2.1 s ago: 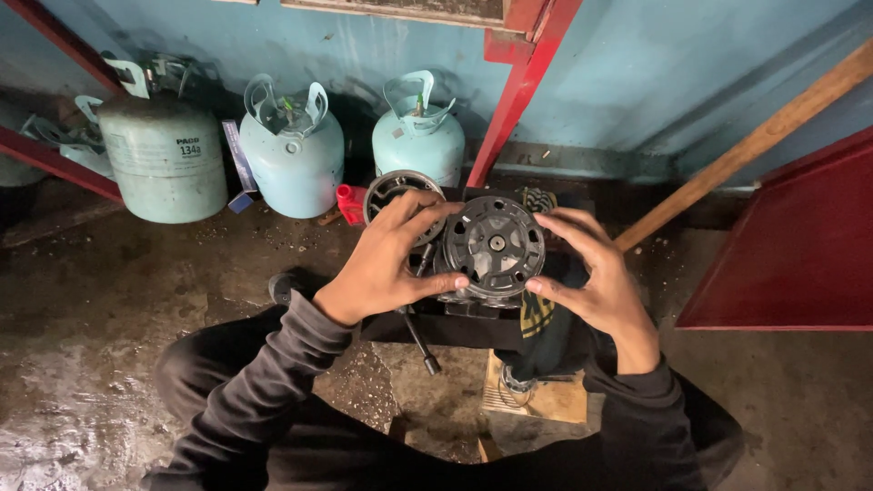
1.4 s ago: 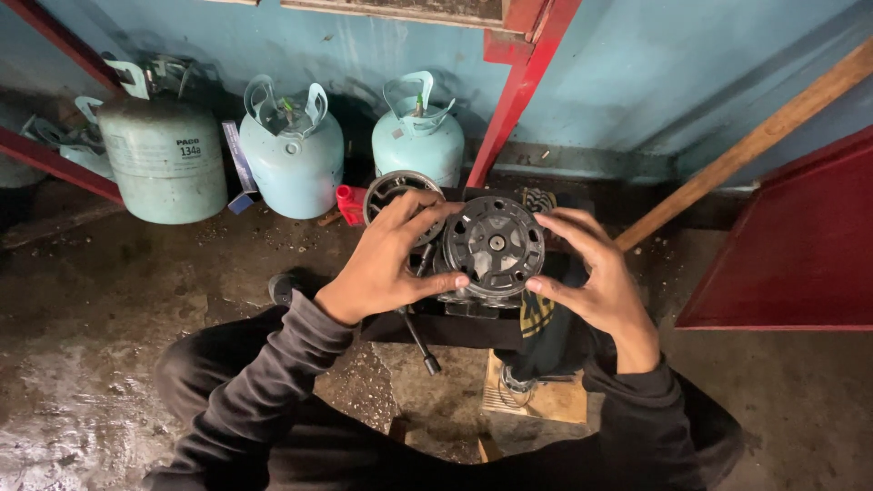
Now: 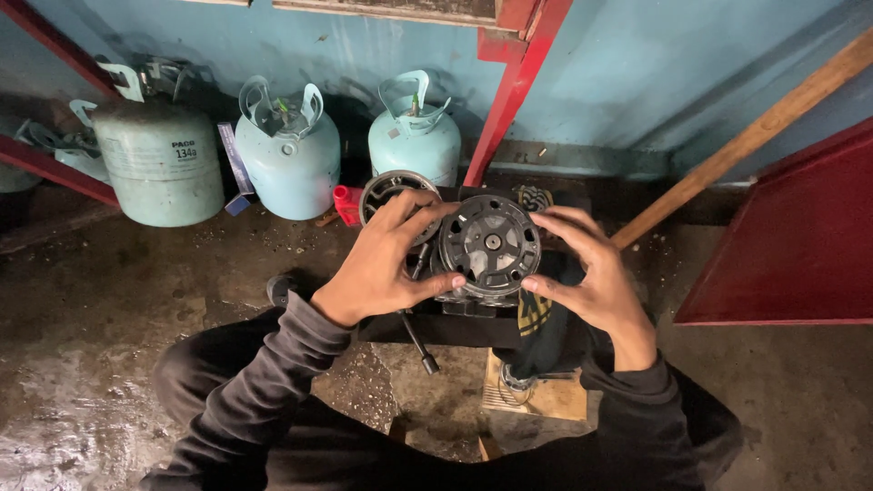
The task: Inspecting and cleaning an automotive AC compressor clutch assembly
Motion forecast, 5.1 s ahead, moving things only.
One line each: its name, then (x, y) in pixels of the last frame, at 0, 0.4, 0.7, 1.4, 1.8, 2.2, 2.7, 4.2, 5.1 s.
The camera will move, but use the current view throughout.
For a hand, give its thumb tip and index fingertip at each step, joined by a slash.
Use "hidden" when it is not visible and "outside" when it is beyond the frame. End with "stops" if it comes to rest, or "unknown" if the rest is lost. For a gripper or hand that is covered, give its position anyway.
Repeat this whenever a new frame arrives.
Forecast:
left hand: (463, 284)/(458, 207) (463, 286)/(457, 208) (462, 286)/(459, 209) (461, 285)/(458, 209) (461, 285)/(456, 200) (462, 283)/(462, 206) (461, 276)/(465, 206) (349, 215)/(336, 234) (370, 183)/(369, 199)
right hand: (518, 286)/(529, 219) (517, 286)/(529, 218) (517, 286)/(528, 219) (516, 287)/(527, 219) (518, 291)/(530, 213) (515, 286)/(526, 215) (521, 283)/(527, 214) (589, 245)/(575, 267) (545, 275)/(571, 257)

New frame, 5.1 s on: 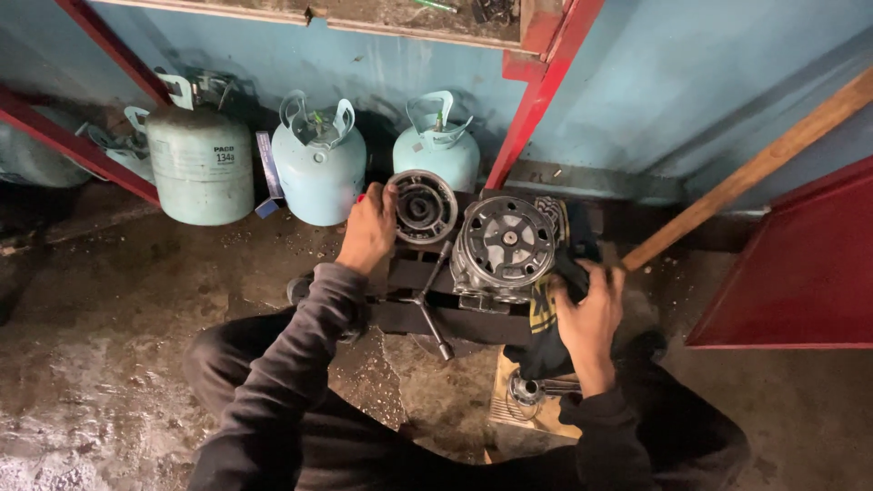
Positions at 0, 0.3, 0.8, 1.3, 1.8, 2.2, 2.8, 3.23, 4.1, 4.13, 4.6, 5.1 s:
round aluminium compressor head cover: (420, 207) (414, 192) (380, 198) (383, 254) (309, 270) (330, 170) (400, 171) (370, 207) (439, 298) (439, 298) (448, 302) (450, 292)
dark cloth with yellow lettering: (554, 303) (555, 302) (553, 297) (541, 305) (538, 308) (542, 314) (553, 314) (568, 304) (551, 326) (553, 325) (553, 312) (551, 317)
left hand: (392, 187)/(390, 203) (381, 168)/(387, 183) (327, 181)/(359, 171) (307, 232)/(358, 204) (277, 248)/(327, 177) (368, 193)/(383, 112) (410, 202)/(433, 118) (325, 171)/(385, 128) (400, 271)/(460, 206) (406, 278)/(460, 208) (438, 296)/(469, 228) (427, 287)/(469, 209)
right hand: (552, 282)/(577, 265) (556, 279)/(579, 267) (562, 273)/(575, 279) (555, 282)/(560, 285) (555, 287)/(563, 290) (559, 290)/(571, 284) (558, 292)/(568, 287) (603, 290)/(599, 284) (489, 327)/(480, 300) (487, 331)/(478, 300) (463, 355)/(465, 333) (473, 335)/(461, 328)

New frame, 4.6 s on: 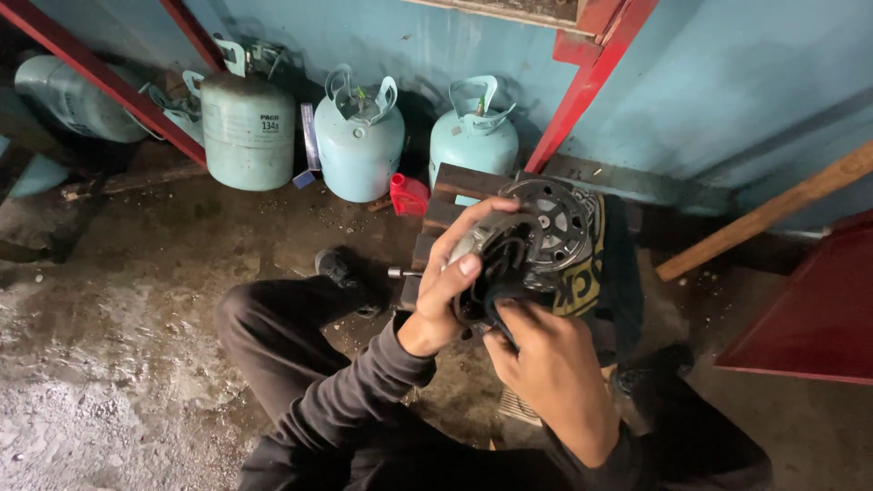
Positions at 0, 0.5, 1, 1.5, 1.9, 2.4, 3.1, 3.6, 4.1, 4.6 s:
round aluminium compressor head cover: (494, 265) (499, 251) (494, 253) (486, 249) (498, 246) (490, 258) (497, 267) (501, 276) (497, 266) (486, 278)
left hand: (478, 268)/(514, 205) (469, 256)/(517, 184) (448, 246)/(501, 177) (445, 254)/(485, 183) (443, 222)/(499, 186) (435, 237)/(488, 191) (456, 260)/(501, 208) (448, 247)/(514, 207) (452, 257)/(492, 241) (432, 252)/(487, 209)
right hand: (493, 334)/(497, 313) (506, 315)/(493, 307) (516, 301)/(518, 306) (479, 318)/(486, 300) (442, 329)/(437, 288) (456, 326)/(456, 296) (477, 336)/(481, 323) (482, 354)/(496, 340) (444, 302)/(442, 242) (506, 299)/(520, 250)

